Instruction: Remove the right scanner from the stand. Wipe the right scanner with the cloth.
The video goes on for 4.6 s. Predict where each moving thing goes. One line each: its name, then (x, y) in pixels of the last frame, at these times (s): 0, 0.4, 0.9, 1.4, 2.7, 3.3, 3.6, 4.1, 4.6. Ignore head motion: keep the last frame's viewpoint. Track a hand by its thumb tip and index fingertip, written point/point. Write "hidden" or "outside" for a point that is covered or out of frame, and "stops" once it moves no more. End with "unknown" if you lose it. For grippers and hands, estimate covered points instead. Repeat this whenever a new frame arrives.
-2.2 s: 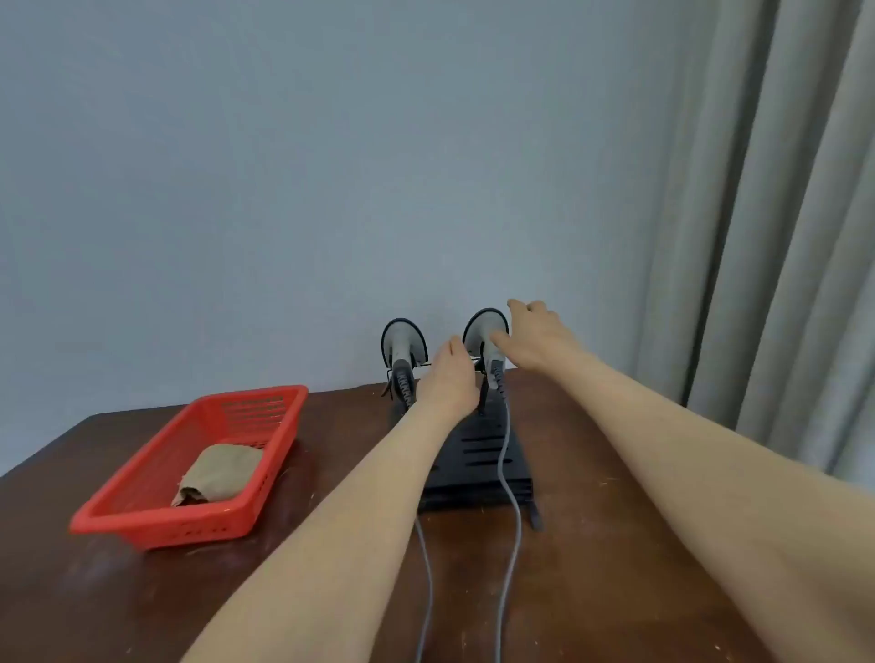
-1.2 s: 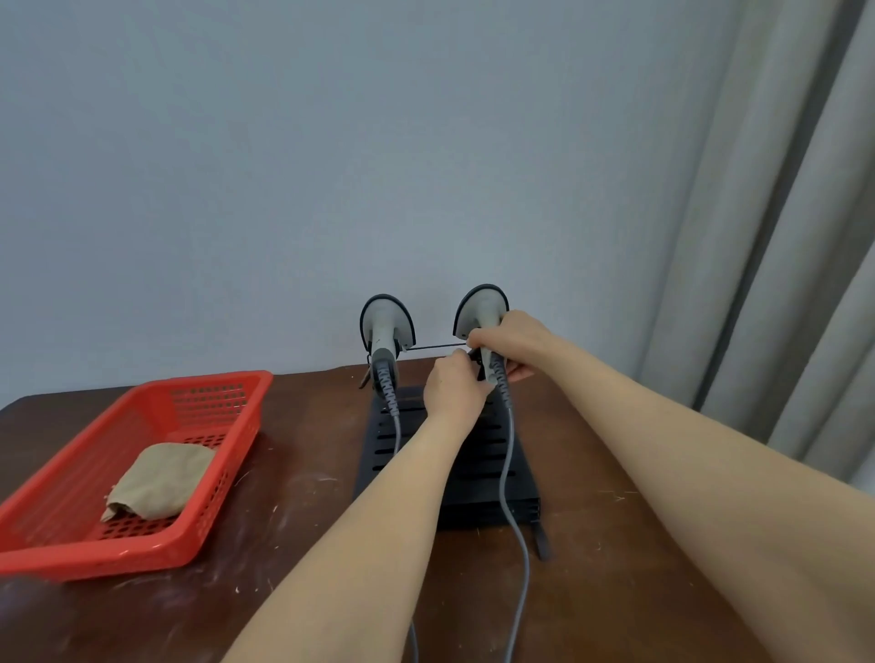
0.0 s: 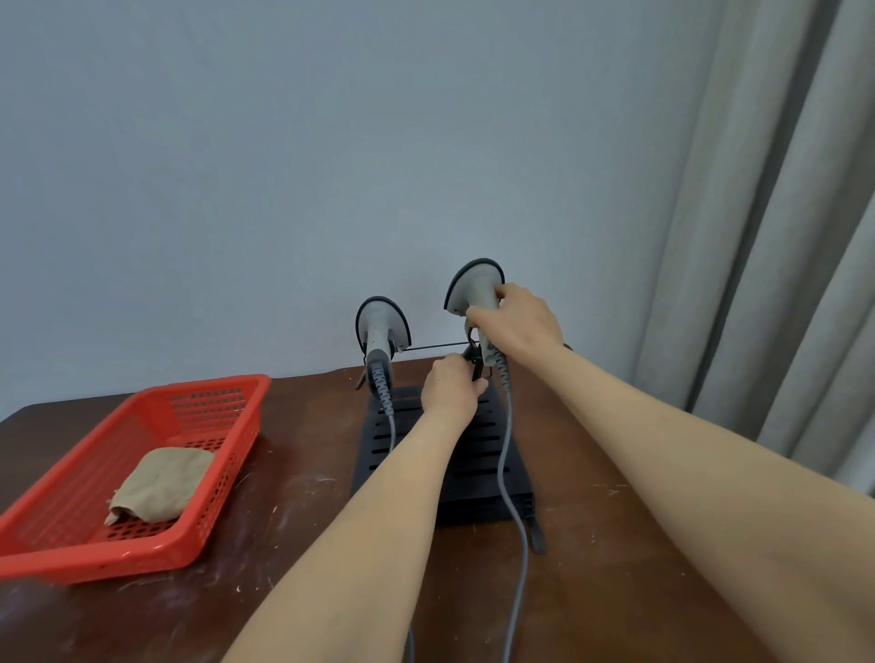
gray and black corded barcode scanner: (481, 299) (481, 287) (443, 308) (438, 339) (431, 386) (430, 389) (433, 386) (425, 394) (421, 395)
left hand: (480, 380)/(467, 382) (461, 365)/(432, 331) (349, 307)/(352, 328) (425, 327)/(429, 342) (277, 349)/(300, 342) (251, 332)/(301, 344) (247, 331)/(318, 343) (236, 336)/(318, 346) (240, 334)/(317, 348)
right hand: (472, 316)/(487, 311) (475, 302)/(484, 284) (456, 335)/(443, 319) (457, 376)/(428, 332) (407, 379)/(403, 408) (405, 387)/(409, 413) (405, 384)/(393, 405) (395, 398)/(408, 423) (390, 396)/(391, 421)

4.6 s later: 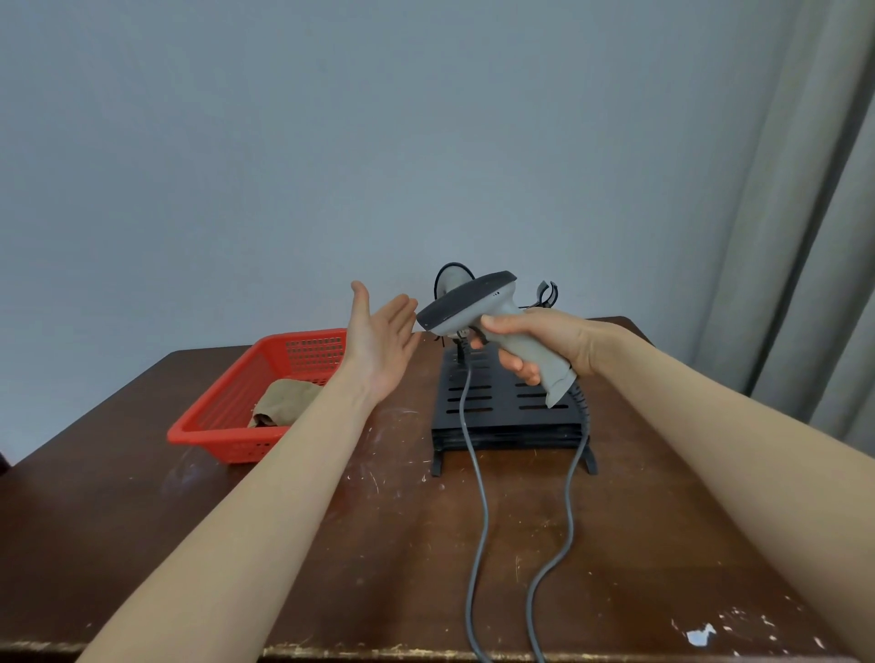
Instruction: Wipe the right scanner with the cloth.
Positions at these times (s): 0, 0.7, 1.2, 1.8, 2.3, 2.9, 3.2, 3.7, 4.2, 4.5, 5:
gray and black corded barcode scanner: (500, 324) (494, 323) (478, 319) (447, 315) (453, 315) (507, 298) (534, 303) (542, 309) stops
beige cloth: (287, 402) (287, 402) (287, 402) (296, 402) (304, 371) (397, 246) (522, 257) (561, 327) (559, 329) (558, 317) (568, 335)
left hand: (361, 278)/(410, 298) (355, 277)/(404, 298) (344, 277)/(395, 298) (303, 386)/(279, 373) (294, 368)/(279, 366) (387, 246)/(383, 216) (513, 265)/(512, 232) (562, 329)/(571, 307) (554, 340)/(563, 316) (556, 328)/(563, 301) (562, 344)/(569, 323)
right hand: (477, 322)/(473, 349) (468, 323)/(479, 349) (451, 319)/(458, 346) (418, 304)/(429, 330) (427, 306)/(433, 329) (523, 255)/(484, 306) (544, 286)/(513, 303) (552, 295)/(528, 312) (548, 298)/(526, 317) (550, 297)/(527, 312) (549, 296)/(532, 320)

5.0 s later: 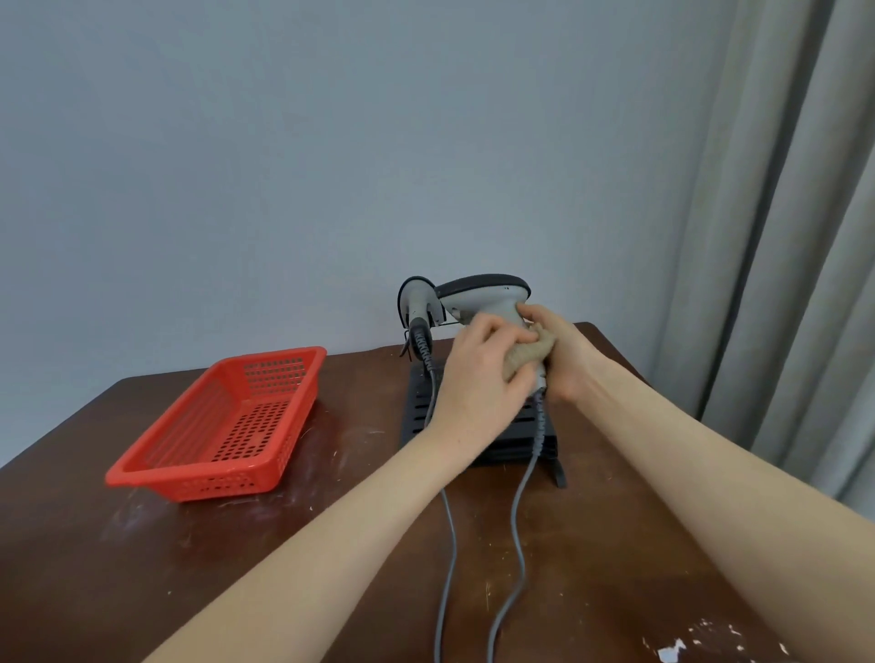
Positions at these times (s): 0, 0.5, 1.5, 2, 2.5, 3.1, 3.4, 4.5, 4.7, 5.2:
gray and black corded barcode scanner: (503, 323) (511, 323) (512, 330) (508, 320) (505, 325) (508, 325) (513, 320) (516, 320) (513, 329) (524, 314)
beige cloth: (525, 354) (535, 363) (490, 339) (515, 329) (524, 337) (529, 346) (534, 350) (508, 322) (520, 343) (480, 355)
left hand: (524, 359)/(530, 337) (528, 374)/(543, 351) (488, 338)/(501, 329) (519, 328)/(529, 316) (527, 337)/(539, 320) (532, 342)/(538, 327) (540, 352)/(544, 335) (512, 327)/(520, 306) (526, 345)/(538, 324) (472, 336)/(483, 321)
right hand: (510, 309)/(494, 335) (520, 303)/(497, 335) (521, 318)/(485, 334) (519, 305)/(495, 324) (515, 309)/(499, 326) (517, 311)/(511, 335) (519, 308)/(514, 333) (516, 308)/(506, 331) (515, 313)/(504, 338) (523, 292)/(503, 324)

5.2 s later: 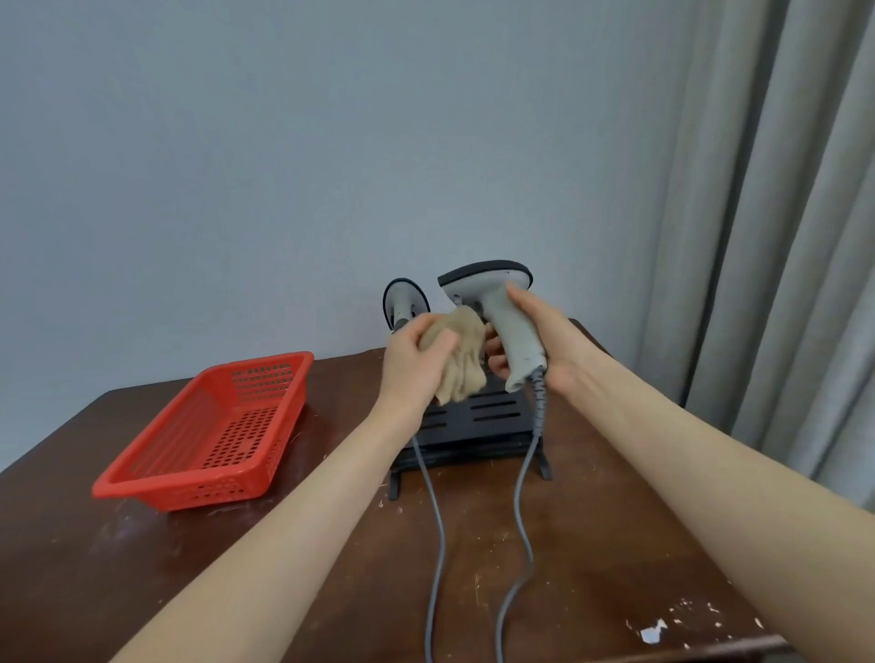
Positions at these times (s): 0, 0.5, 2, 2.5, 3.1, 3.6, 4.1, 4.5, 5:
gray and black corded barcode scanner: (505, 312) (502, 307) (467, 316) (461, 318) (448, 327) (451, 325) (451, 323) (456, 329) (459, 334)
beige cloth: (458, 351) (476, 346) (500, 308) (489, 310) (476, 353) (479, 353) (486, 338) (474, 337) (483, 350)
left hand: (453, 334)/(464, 319) (467, 306)/(453, 300) (485, 373)/(489, 351) (473, 363)/(485, 344) (423, 321)/(471, 345) (431, 329)/(469, 350) (426, 335)/(465, 353) (432, 329)/(477, 353) (478, 374)/(479, 369)
right hand: (502, 290)/(485, 322) (493, 292)/(469, 312) (502, 291)/(470, 278) (495, 300)/(462, 288) (456, 342)/(436, 343) (454, 343)/(437, 342) (471, 320)/(453, 318) (467, 332)/(441, 328) (469, 340)/(438, 341)

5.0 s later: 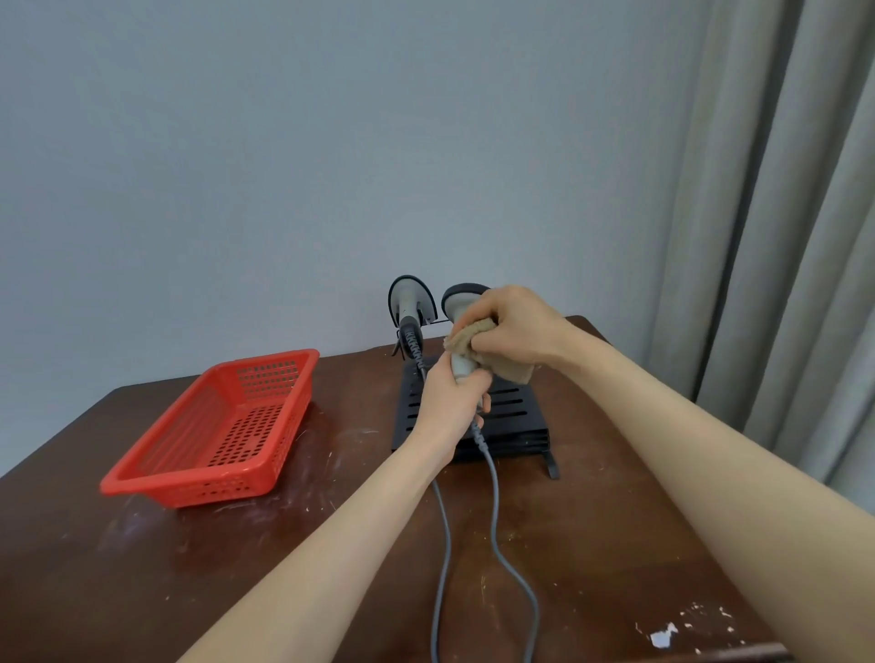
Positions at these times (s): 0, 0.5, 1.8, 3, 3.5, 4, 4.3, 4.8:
gray and black corded barcode scanner: (465, 332) (482, 333) (466, 308) (479, 315) (463, 317) (468, 313) (472, 308) (487, 332)
beige cloth: (489, 349) (482, 316) (502, 327) (496, 347) (507, 372) (512, 389) (509, 362) (487, 360)
left hand: (485, 373)/(485, 368) (498, 381)/(499, 363) (440, 350)/(478, 361) (458, 355)/(489, 372) (458, 365)/(475, 376) (453, 358)/(479, 371) (450, 344)/(490, 363) (515, 380)/(501, 370)
right hand: (475, 339)/(443, 339) (480, 309)/(453, 316) (502, 310)/(472, 298) (484, 327)/(457, 333) (491, 363)/(474, 363) (497, 363)/(483, 363) (500, 352)/(489, 342) (489, 366)/(465, 370)

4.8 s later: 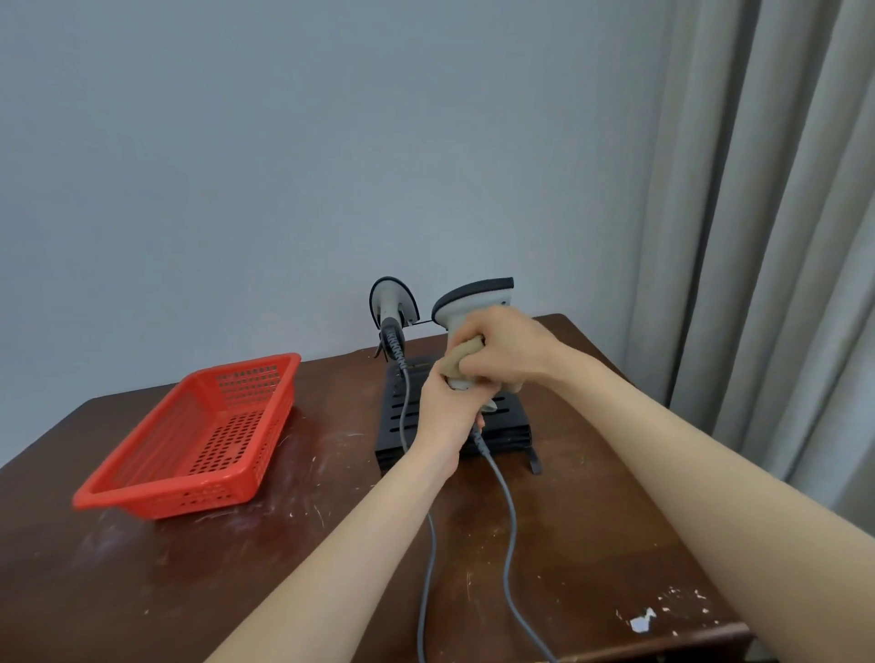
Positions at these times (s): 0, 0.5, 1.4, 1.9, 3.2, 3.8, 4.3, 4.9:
gray and black corded barcode scanner: (468, 331) (470, 336) (447, 314) (454, 316) (441, 359) stops
beige cloth: (468, 358) (476, 324) (496, 351) (503, 313) (463, 315) (469, 312) (489, 313) (556, 368)
left hand: (496, 377)/(482, 368) (496, 381)/(481, 361) (427, 358)/(468, 355) (433, 346)/(470, 360) (452, 342)/(465, 371) stops
right hand: (470, 363)/(446, 368) (474, 319)/(453, 314) (501, 329)/(494, 322) (508, 297)/(509, 289) (462, 304)/(449, 317) (466, 298)/(453, 311) (485, 308)/(480, 326) (521, 322)/(532, 331)

